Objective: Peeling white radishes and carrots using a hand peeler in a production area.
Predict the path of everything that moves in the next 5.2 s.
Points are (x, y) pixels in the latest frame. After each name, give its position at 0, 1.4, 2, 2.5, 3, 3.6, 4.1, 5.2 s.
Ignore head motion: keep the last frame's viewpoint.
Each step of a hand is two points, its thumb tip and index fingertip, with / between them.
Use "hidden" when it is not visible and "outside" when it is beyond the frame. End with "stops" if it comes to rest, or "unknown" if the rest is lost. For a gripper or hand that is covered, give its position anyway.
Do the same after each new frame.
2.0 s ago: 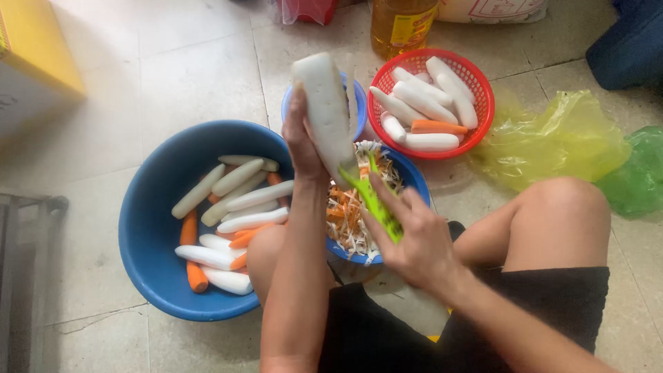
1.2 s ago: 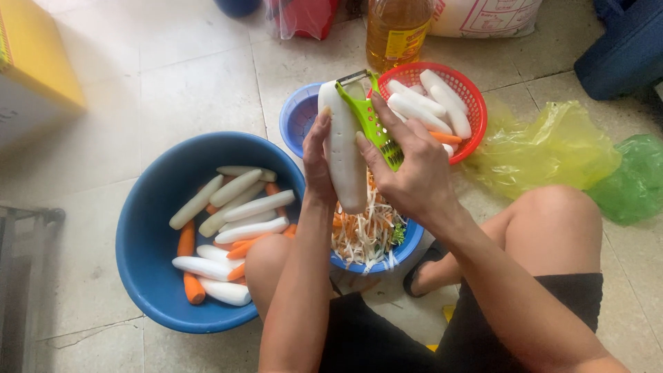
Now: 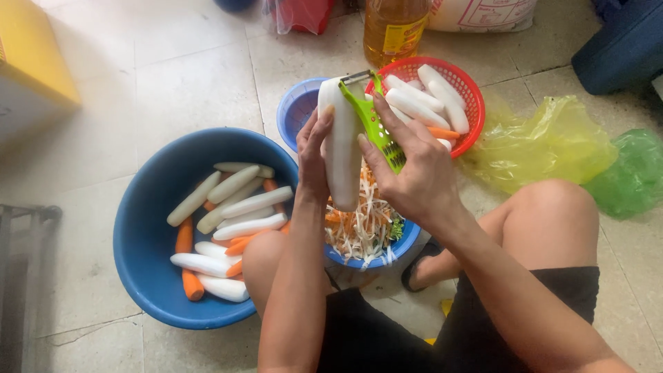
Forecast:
green hand peeler: (372, 117) (377, 236) (378, 125) (377, 237) (377, 123) (375, 236) (377, 121) (376, 139)
short thick white radish: (341, 144) (317, 123) (348, 156) (317, 125) (347, 152) (309, 124) (344, 145) (339, 138)
left hand: (325, 115)/(339, 99) (284, 97)/(309, 85) (334, 128)/(355, 109) (285, 99)/(314, 87) (326, 123)/(356, 107) (273, 103)/(306, 89) (323, 118)/(351, 100) (313, 111)/(346, 96)
right hand: (362, 145)/(376, 93) (372, 257)/(374, 214) (372, 152)/(385, 100) (375, 255)/(378, 211) (371, 151)/(384, 99) (371, 257)/(375, 216) (368, 147)/(382, 97) (370, 166)/(381, 118)

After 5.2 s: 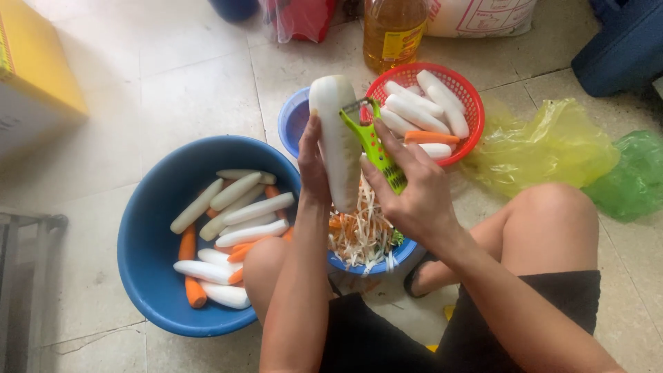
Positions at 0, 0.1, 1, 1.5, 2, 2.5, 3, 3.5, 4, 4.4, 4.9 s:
green hand peeler: (373, 143) (372, 123) (378, 215) (366, 117) (365, 213) (369, 137) (358, 172) (370, 166) (367, 117) (376, 218) (379, 135)
short thick white radish: (337, 142) (342, 148) (305, 127) (340, 146) (314, 126) (332, 140) (328, 133) (323, 135) (338, 145) (302, 126) (337, 146)
left hand: (311, 116)/(343, 101) (319, 120)/(343, 103) (267, 108)/(300, 91) (315, 119)/(341, 103) (285, 105)/(308, 92) (304, 115)/(334, 103) (304, 110)/(324, 99) (291, 111)/(325, 95) (319, 119)/(333, 98) (263, 112)/(296, 94) (310, 118)/(339, 104)
right hand: (367, 169)/(377, 122) (364, 151)/(377, 96) (374, 240)/(377, 195) (360, 144)/(372, 92) (359, 236)/(364, 190) (363, 162)/(374, 112) (357, 200)/(362, 150) (363, 189)/(372, 140) (358, 145)/(369, 92) (374, 241)/(377, 196) (369, 157)/(386, 110)

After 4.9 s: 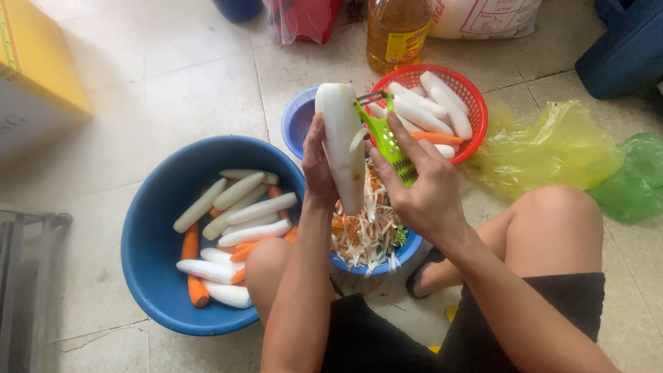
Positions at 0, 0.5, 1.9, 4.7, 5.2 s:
green hand peeler: (384, 137) (369, 196) (407, 204) hidden hidden
short thick white radish: (342, 147) (329, 130) (343, 166) (257, 231) (257, 231)
left hand: (315, 120)/(344, 105) (304, 109)/(326, 97) (349, 137)/(352, 147) (213, 214)/(190, 216) (210, 225)/(189, 218)
right hand: (374, 159)/(391, 112) (365, 219)/(370, 171) (401, 223)/(410, 190) unknown

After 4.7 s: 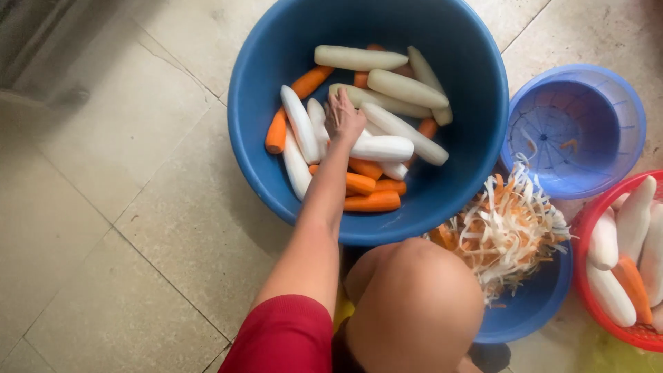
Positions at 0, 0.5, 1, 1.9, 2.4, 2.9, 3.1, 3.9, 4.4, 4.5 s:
long white radish: (381, 102) (381, 109) (358, 130) outside outside (648, 348) (640, 292) outside (651, 359) outside
left hand: (363, 113)/(344, 89) (349, 118)/(339, 86) (349, 151)/(334, 129) outside outside outside outside outside outside outside

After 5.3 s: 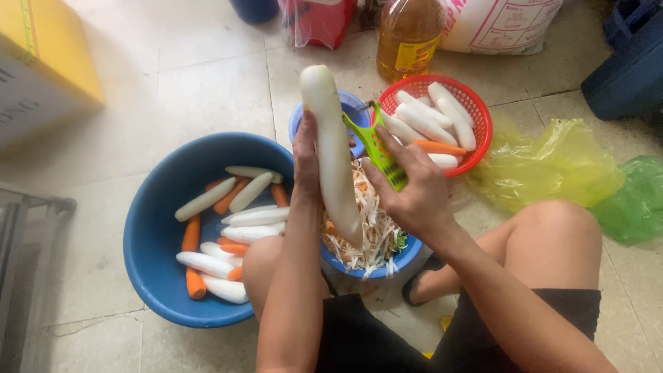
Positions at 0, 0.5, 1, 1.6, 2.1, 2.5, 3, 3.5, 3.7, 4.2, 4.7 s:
green hand peeler: (374, 145) (371, 115) (409, 224) (358, 155) (401, 209) (369, 109) (381, 244) (375, 162) (364, 119) (366, 219) (399, 199)
long white radish: (333, 155) (347, 162) (306, 137) (331, 140) (312, 138) (347, 161) (309, 137) (334, 156) (343, 162) (317, 137) (312, 142)
left hand: (299, 112)/(332, 108) (329, 121)/(346, 108) (261, 104)/(300, 99) (308, 107)/(317, 92) (267, 105)/(304, 99) (325, 117)/(346, 108) (276, 105)/(302, 100) (302, 113)/(331, 106) (318, 118)/(342, 108) (291, 106)/(318, 104) (268, 105)/(303, 106)
right hand: (368, 171)/(380, 127) (361, 148)/(374, 103) (400, 250)/(403, 209) (353, 184)/(359, 142) (394, 232)/(399, 193) (359, 138)/(375, 90) (377, 264)/(378, 222) (368, 187)/(378, 144) (355, 147)/(369, 100) (366, 239)/(367, 196) (391, 222)/(397, 181)

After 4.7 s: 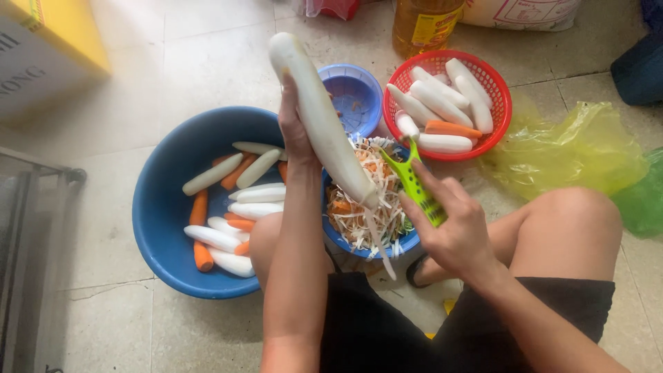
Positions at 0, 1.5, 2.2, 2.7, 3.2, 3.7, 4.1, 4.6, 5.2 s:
green hand peeler: (412, 181) (385, 87) (402, 176) (379, 88) (401, 232) (380, 131) (373, 93) (414, 221) (373, 86)
long white radish: (323, 120) (354, 143) (324, 126) (352, 145) (313, 118) (343, 141) (349, 145) (305, 116) (349, 146)
left hand: (278, 79)/(315, 81) (338, 96)/(357, 86) (278, 84)/(316, 82) (333, 98)/(354, 84) (272, 77)/(295, 66) (312, 90)/(339, 80) (328, 98)/(346, 84) (255, 85)/(283, 72) (322, 95)/(350, 80)
right hand: (403, 205)/(412, 162) (374, 120)/(391, 68) (395, 199)/(405, 156) (367, 116)/(385, 64) (397, 256)/(399, 214) (371, 158)/(384, 109) (363, 130)/(375, 77) (407, 244)/(410, 202) (363, 118)/(380, 64)

